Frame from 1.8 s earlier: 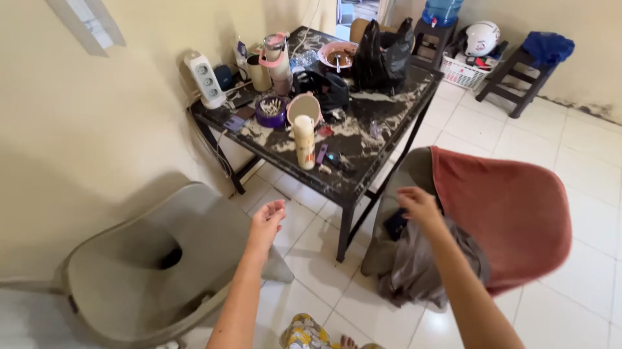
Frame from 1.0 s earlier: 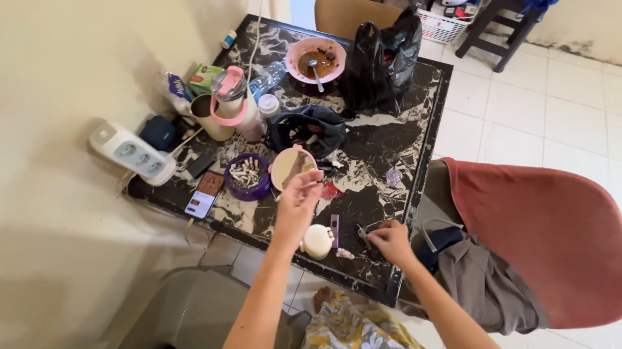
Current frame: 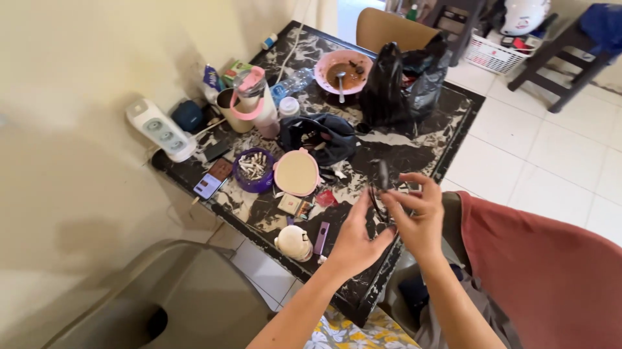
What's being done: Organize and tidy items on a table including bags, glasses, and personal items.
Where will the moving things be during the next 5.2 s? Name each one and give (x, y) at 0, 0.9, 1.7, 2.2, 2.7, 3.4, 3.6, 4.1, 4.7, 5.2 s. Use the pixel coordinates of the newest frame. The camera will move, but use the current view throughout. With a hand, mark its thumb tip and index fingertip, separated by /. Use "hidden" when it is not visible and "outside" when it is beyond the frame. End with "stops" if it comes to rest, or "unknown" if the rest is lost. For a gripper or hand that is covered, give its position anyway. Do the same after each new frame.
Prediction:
black-framed glasses: (381, 186) (208, 226) (306, 208) (228, 159) (215, 133) hidden hidden hidden hidden hidden
purple rectangular cosmetic tube: (321, 238) (319, 241) (370, 205) (332, 164) hidden hidden hidden hidden hidden hidden
round pink mirror: (296, 173) (296, 173) (296, 173) (296, 173) (296, 173) (296, 173) (296, 173) (300, 173) (309, 150) (318, 131)
black fabric shoulder bag: (318, 138) (318, 138) (318, 138) (318, 138) (318, 138) (317, 136) (317, 130) (315, 137) (299, 127) (303, 127)
left hand: (391, 229)/(366, 187) (218, 234)/(223, 227) (302, 219)/(312, 226) (244, 170)/(258, 174) (237, 167)/(242, 175) (331, 149)/(332, 148) (327, 152)/(334, 147) (311, 126)/(311, 119) (312, 126)/(334, 91) (311, 114)/(314, 71)
right hand: (388, 195)/(389, 188) (317, 245)/(317, 233) (371, 206)/(377, 193) (332, 166)/(333, 152) (318, 143)/(325, 130) (335, 133)/(336, 129) (337, 131)/(340, 126) (313, 188)/(320, 176) (321, 155)/(316, 149) (306, 164)/(303, 158)

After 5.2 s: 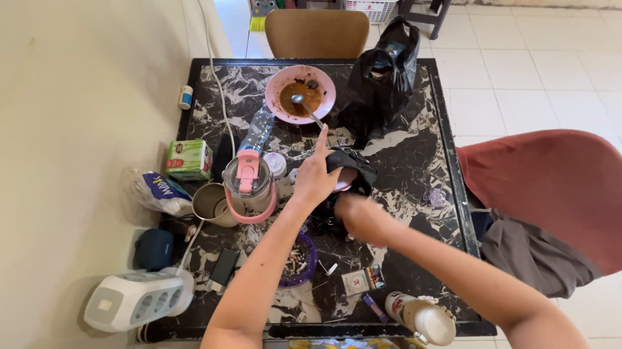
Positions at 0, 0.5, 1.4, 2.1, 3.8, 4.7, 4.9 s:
round pink mirror: (343, 179) (343, 179) (343, 179) (355, 172) outside outside outside
black fabric shoulder bag: (342, 189) (346, 194) (347, 190) (353, 176) outside outside outside
cigarette pack: (363, 280) (363, 280) (359, 279) (407, 212) hidden hidden outside
left hand: (340, 169)/(321, 123) (343, 171)/(328, 131) (346, 170)/(328, 136) (357, 137)/(333, 93) outside outside outside
right hand: (348, 220)/(341, 216) (374, 244)/(360, 237) (378, 292)/(354, 271) (412, 228)/(420, 206) (351, 222)/(345, 216) outside (411, 297)/(397, 281)

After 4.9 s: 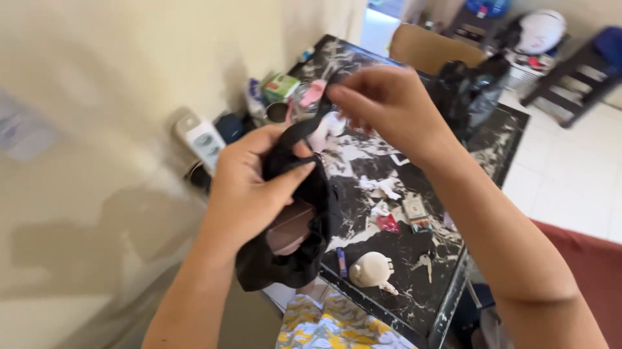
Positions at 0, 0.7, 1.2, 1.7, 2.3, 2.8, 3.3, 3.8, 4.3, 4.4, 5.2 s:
round pink mirror: (290, 228) (406, 167) stops
black fabric shoulder bag: (290, 223) (403, 182) (404, 184) (411, 186) (405, 190) (402, 198) (405, 201) (408, 201) (407, 199) (408, 201) (407, 187)
left hand: (310, 163)/(302, 154) (411, 155)/(408, 150) (413, 194)/(422, 151) (394, 174)/(389, 156) (391, 177)/(387, 154) (386, 182)/(383, 157) (390, 191)/(388, 164) (391, 193)/(388, 165) (395, 188)/(391, 161) (395, 187)/(390, 162) (386, 174)/(386, 156)
right hand: (337, 93)/(339, 102) (423, 229)/(416, 196) (425, 231)/(419, 210) (407, 228)/(407, 225) (386, 200)/(385, 191) (394, 215)/(397, 204) (400, 208)/(396, 196) (402, 212)/(404, 196) (415, 201)/(413, 197) (412, 204)/(413, 202) (397, 202)/(389, 196)

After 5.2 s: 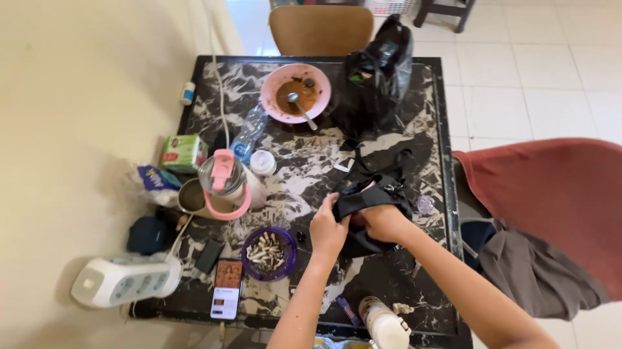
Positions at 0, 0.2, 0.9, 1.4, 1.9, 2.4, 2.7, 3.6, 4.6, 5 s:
black fabric shoulder bag: (372, 208) (370, 208) (374, 212) (370, 213) (364, 211) (361, 219) (360, 217) (368, 216) stops
left hand: (348, 215)/(339, 195) (348, 217)/(351, 204) (351, 222)/(352, 210) (336, 211)/(333, 195) (336, 242)/(339, 239) (345, 266)/(354, 252) (358, 273)/(357, 250) (361, 258)/(366, 239) (356, 271)/(364, 249) (362, 277)/(364, 246)
right hand: (368, 221)/(358, 217) (358, 236)/(350, 235) (360, 239)/(348, 230) (341, 213)/(336, 209) (352, 208)/(343, 204) (356, 238)/(340, 224) (363, 229)/(342, 218) (394, 250)/(389, 238) (367, 214)/(365, 207) (357, 222)/(360, 203)

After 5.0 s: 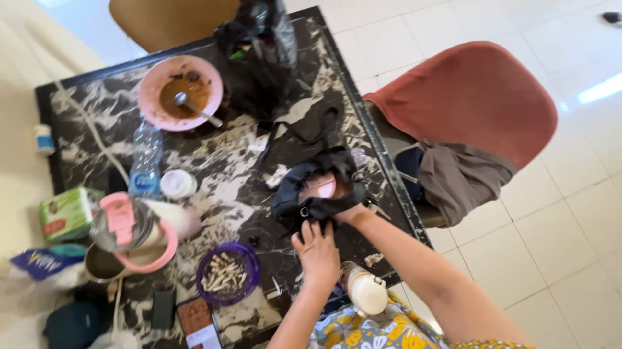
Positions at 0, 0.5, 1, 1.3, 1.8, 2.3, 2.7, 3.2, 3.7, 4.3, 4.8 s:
black fabric shoulder bag: (317, 192) (321, 189) (333, 184) stops
navy handbag with grey handles: (409, 173) (409, 173) (409, 173) (424, 164) (436, 163) (472, 165) (442, 208) (440, 203) (441, 200) (446, 203) (458, 199)
grey-brown garment: (462, 180) (462, 180) (462, 180) (473, 161) (479, 168) (485, 173) stops
dark zip wallet: hidden hidden hidden hidden hidden (470, 187) hidden hidden hidden (448, 200) (492, 270)
left hand: (336, 249)/(326, 220) (321, 229)/(317, 214) (509, 175)/(491, 158) (431, 179)/(408, 166) (424, 173)/(416, 170) (464, 207)/(448, 203) (440, 230)/(428, 221) (444, 224)/(443, 207) (429, 224)/(425, 194) (453, 215)/(449, 192) (502, 287)/(460, 241)
right hand: (310, 200)/(306, 180) (326, 208)/(319, 199) (447, 185)/(442, 182) (468, 191)/(470, 188) (492, 192)/(494, 186) (496, 156)/(497, 109) (457, 197)/(433, 177) (469, 216)/(449, 179) (467, 211)/(448, 174) (465, 210)/(448, 175) (471, 215)/(461, 180)

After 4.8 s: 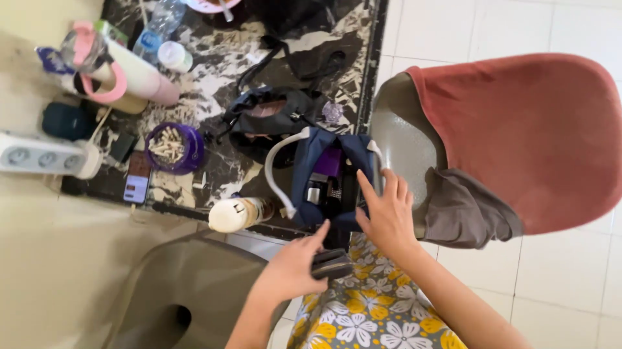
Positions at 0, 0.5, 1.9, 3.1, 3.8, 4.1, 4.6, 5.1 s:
navy handbag with grey handles: (333, 179) (339, 180) (323, 185) stops
dark zip wallet: (330, 265) (299, 245) hidden hidden hidden hidden hidden (321, 198)
black earbud case: hidden hidden (85, 132) (68, 126) (154, 152) (238, 186) (337, 179) hidden
black earbuds: hidden hidden hidden (72, 117) (155, 147) (239, 182) hidden hidden
left hand: (325, 282)/(325, 224) (299, 267)/(286, 231) (92, 149)/(89, 126) (47, 134)/(68, 97) (146, 160)/(176, 123) (216, 199)/(246, 151) (339, 200)/(327, 162) (304, 185)/(284, 162)
right hand: (357, 210)/(359, 168) (334, 204)/(320, 191) (93, 154)/(96, 113) (82, 122)/(76, 112) (160, 156)/(151, 139) (277, 203)/(257, 174) (363, 175)/(349, 168) (371, 174)/(372, 169)

